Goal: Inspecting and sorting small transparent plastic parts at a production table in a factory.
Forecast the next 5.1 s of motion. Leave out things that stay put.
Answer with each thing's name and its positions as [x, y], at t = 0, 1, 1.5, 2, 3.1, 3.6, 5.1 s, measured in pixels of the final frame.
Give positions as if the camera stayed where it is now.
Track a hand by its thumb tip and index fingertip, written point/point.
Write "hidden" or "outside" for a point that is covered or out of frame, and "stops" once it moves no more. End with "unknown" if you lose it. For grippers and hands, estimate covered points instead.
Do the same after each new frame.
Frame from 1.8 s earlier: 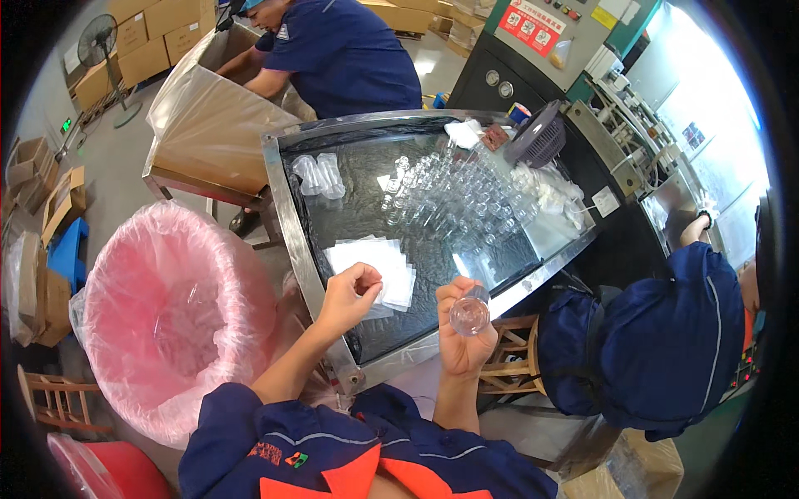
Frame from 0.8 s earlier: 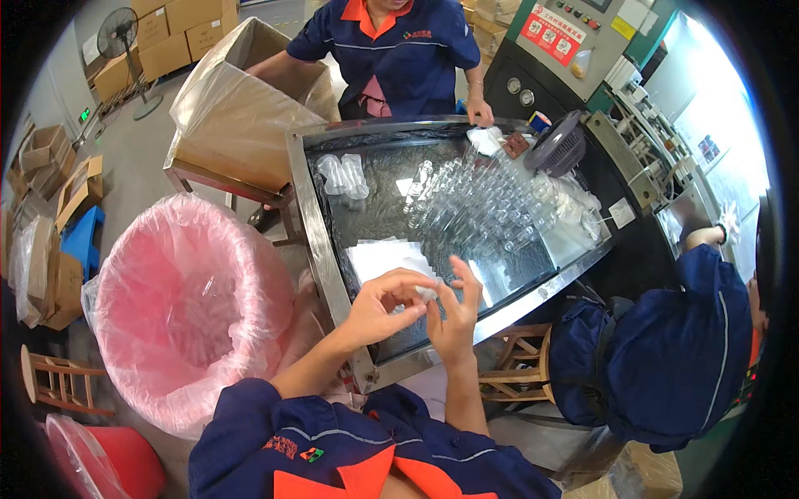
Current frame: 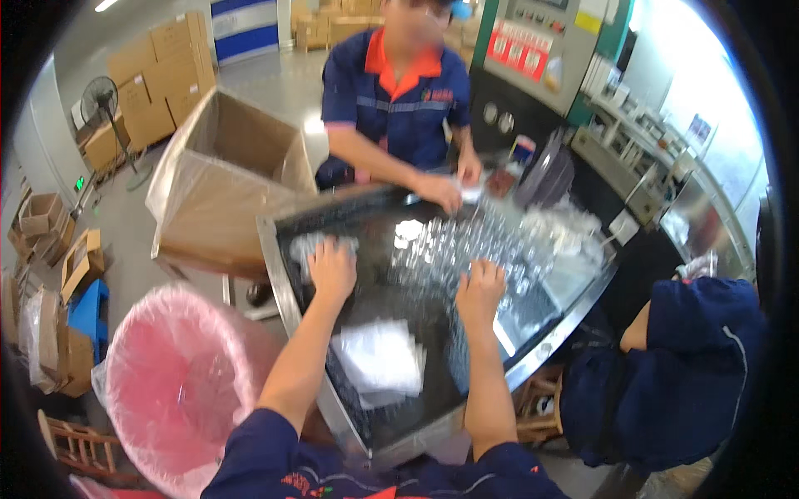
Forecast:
clear plastic bottle: hidden [440, 325] [440, 386] [438, 403] [439, 423] [459, 396] [370, 251]
small translucent plastic bag: hidden [382, 340] [388, 346] [389, 349] [393, 353] [388, 369] [370, 251]
left hand: [356, 260]/[348, 244] [400, 357]/[391, 342] [400, 365]/[396, 353] [396, 361]/[397, 356] [396, 359]/[394, 354] [397, 373]/[393, 364] [376, 262]/[371, 241]
right hand: [468, 278]/[478, 262] [464, 329]/[472, 314] [469, 395]/[489, 380] [468, 411]/[495, 395] [483, 412]/[497, 385] [497, 388]/[481, 364] [488, 277]/[498, 265]

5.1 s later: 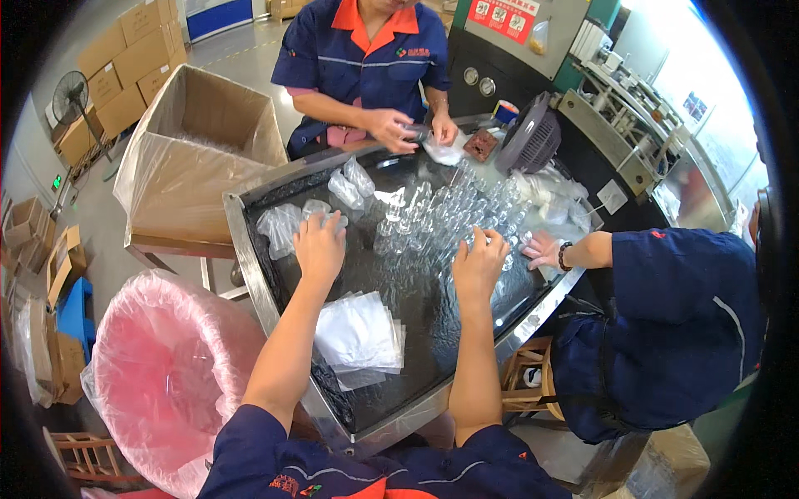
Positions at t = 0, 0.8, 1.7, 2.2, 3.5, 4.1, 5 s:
clear plastic bottle: [335, 223] [308, 239] stops
small translucent plastic bag: [335, 223] [298, 248] stops
clear plastic bottle: [476, 240] [432, 265] [411, 267] [411, 272] [387, 277] [357, 287] [356, 284]
small translucent plastic bag: hidden [348, 313] [362, 314] [363, 315] [338, 285] [346, 293] [354, 286]
left hand: [342, 234]/[335, 212] [383, 326]/[373, 312] [362, 321]/[364, 317] [364, 321]/[365, 317] [350, 297]/[341, 288] [351, 303]/[342, 276] [369, 296]/[354, 257]
right hand: [462, 245]/[473, 232] [444, 254]/[445, 248] [417, 262]/[420, 253] [409, 266]/[418, 258] [421, 267]/[406, 249] [394, 268]/[387, 262] [372, 288]/[366, 274]

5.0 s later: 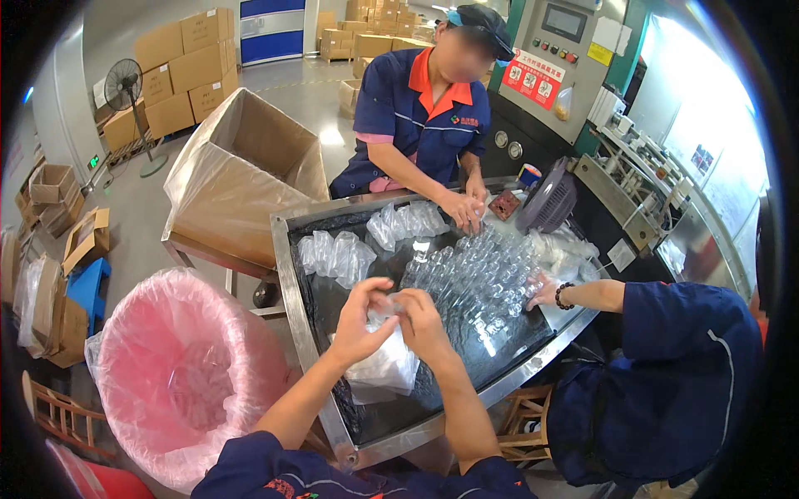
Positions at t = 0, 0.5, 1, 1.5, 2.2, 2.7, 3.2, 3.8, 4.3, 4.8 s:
clear plastic bottle: [387, 306] [382, 277] [371, 267] [368, 259] [373, 267] [373, 267] hidden hidden hidden hidden
small translucent plastic bag: [385, 308] [382, 279] [371, 269] [368, 260] [372, 271] [372, 271] hidden hidden hidden hidden
clear plastic bottle: hidden hidden hidden hidden [415, 281] [411, 290] [410, 303] [415, 309] [412, 289] [409, 291]
small translucent plastic bag: hidden hidden hidden hidden hidden [390, 337] [387, 332] [388, 333] [382, 326] [376, 314]
left hand: [395, 319]/[388, 284] [392, 286]/[384, 257] [380, 280]/[378, 263] [378, 292]/[377, 269] [394, 327]/[391, 314] [394, 348]/[389, 339] [385, 335]/[384, 329] [387, 334]/[389, 332] [384, 327]/[383, 323] [380, 322]/[381, 318]
right hand: [398, 315]/[395, 301] [430, 295]/[432, 278] [438, 297]/[447, 275] [431, 301]/[438, 276] [415, 297]/[418, 270] [415, 295]/[418, 285] [417, 299]/[423, 291] [419, 303]/[428, 297] [433, 299]/[434, 289] [432, 307]/[438, 286]

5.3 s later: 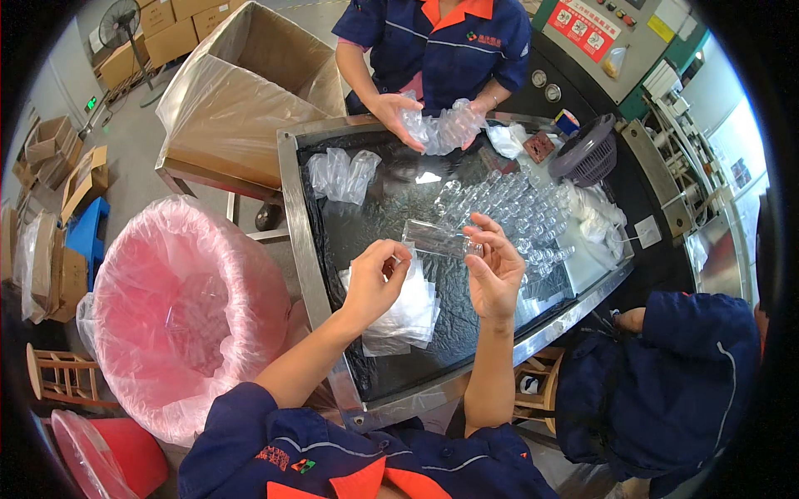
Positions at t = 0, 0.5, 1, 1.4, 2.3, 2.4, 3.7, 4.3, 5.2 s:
clear plastic bottle: [439, 240] [443, 243] [454, 248] [448, 249] [468, 260] [445, 272] [428, 245] [426, 238] [369, 176]
small translucent plastic bag: [402, 259] [404, 262] [401, 252] [401, 251] [398, 245] [397, 246] [403, 249] [422, 238] [369, 176]
left hand: [407, 263]/[406, 258] [406, 260]/[404, 256] [403, 258]/[399, 254] [404, 257]/[399, 253] [385, 248]/[391, 244] [384, 248]/[388, 243] [412, 264]/[411, 235] [428, 250]/[436, 216] [391, 197]/[386, 171]
right hand: [464, 261]/[475, 237] [474, 257]/[479, 235] [491, 249]/[484, 233] [489, 250]/[484, 238] [477, 265]/[464, 243] [475, 265]/[461, 242] [471, 233]/[458, 234] [436, 248]/[438, 235] [458, 233]/[470, 209]

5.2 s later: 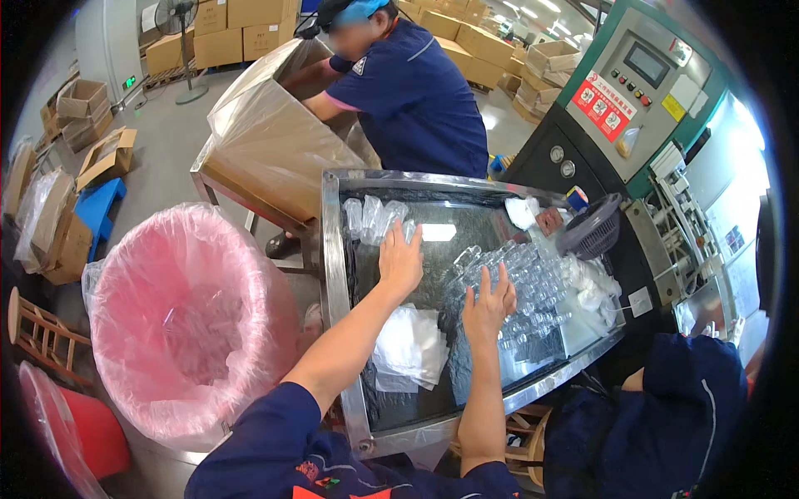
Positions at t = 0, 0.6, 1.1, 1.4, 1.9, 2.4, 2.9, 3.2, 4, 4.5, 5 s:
clear plastic bottle: hidden [464, 286] [474, 286] [468, 299] [458, 299] [458, 301] [457, 303] [472, 285] [480, 285] [464, 295] [471, 288]
small translucent plastic bag: hidden [424, 325] [431, 330] [445, 351] hidden hidden hidden [439, 329] [441, 297] [443, 282] [452, 286]
left hand: [420, 253]/[421, 228] [424, 337]/[424, 319] [430, 334]/[431, 329] [440, 347]/[444, 340] [453, 376]/[458, 366] [452, 386]/[454, 379] [450, 376]/[453, 369] [446, 349]/[451, 339] [433, 303]/[435, 293] [442, 300]/[446, 276] [446, 300]/[447, 273]
right hand: [475, 293]/[489, 273] [477, 293]/[485, 291] [488, 299]/[504, 287] [475, 303]/[486, 295] [476, 307]/[480, 299] [479, 309]/[483, 302] [481, 307]/[484, 299] [498, 300]/[502, 287] [495, 300]/[503, 285] [493, 294]/[479, 287] [498, 296]/[489, 292]

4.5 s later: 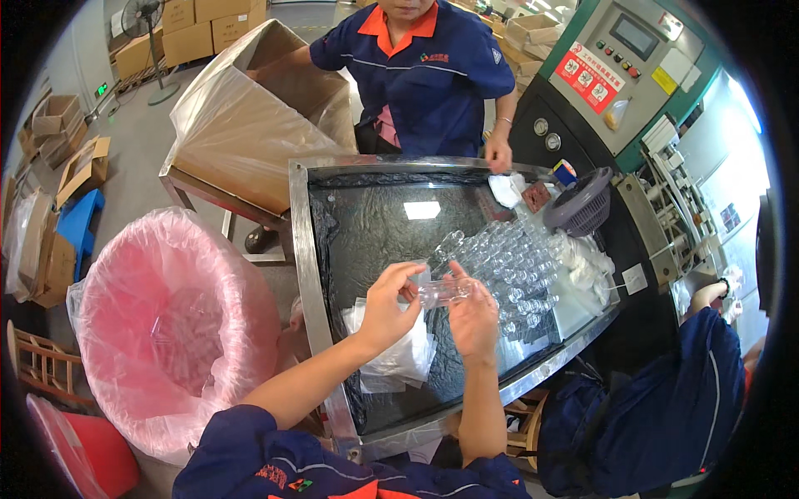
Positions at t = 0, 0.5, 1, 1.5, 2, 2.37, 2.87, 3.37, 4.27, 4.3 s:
clear plastic bottle: [443, 292] [451, 283] [432, 288] [389, 219] [354, 229] stops
small translucent plastic bag: [418, 279] [429, 283] [428, 288] [389, 219] [352, 233] stops
clear plastic bottle: hidden hidden hidden hidden [482, 268] [453, 289] [450, 277] [463, 277] [439, 284] [437, 279]
small translucent plastic bag: hidden hidden hidden hidden hidden [413, 322] [414, 305] [422, 299] [418, 287] [417, 282]
left hand: [422, 294]/[424, 269] [426, 294]/[425, 265] [423, 304]/[437, 267] [386, 237]/[385, 209] [429, 321]/[425, 302] [416, 323]/[420, 314] [413, 303]/[418, 298] [422, 297]/[420, 293] [431, 288]/[434, 263] [432, 288]/[433, 262]
right hand: [477, 284]/[462, 277] [483, 286]/[473, 282] [440, 298]/[441, 284] [476, 283]/[494, 259] [472, 272]/[488, 260] [474, 274]/[477, 265] [463, 281]/[471, 269] [476, 282]/[482, 267] [471, 280]/[461, 276] [474, 279]/[464, 275]

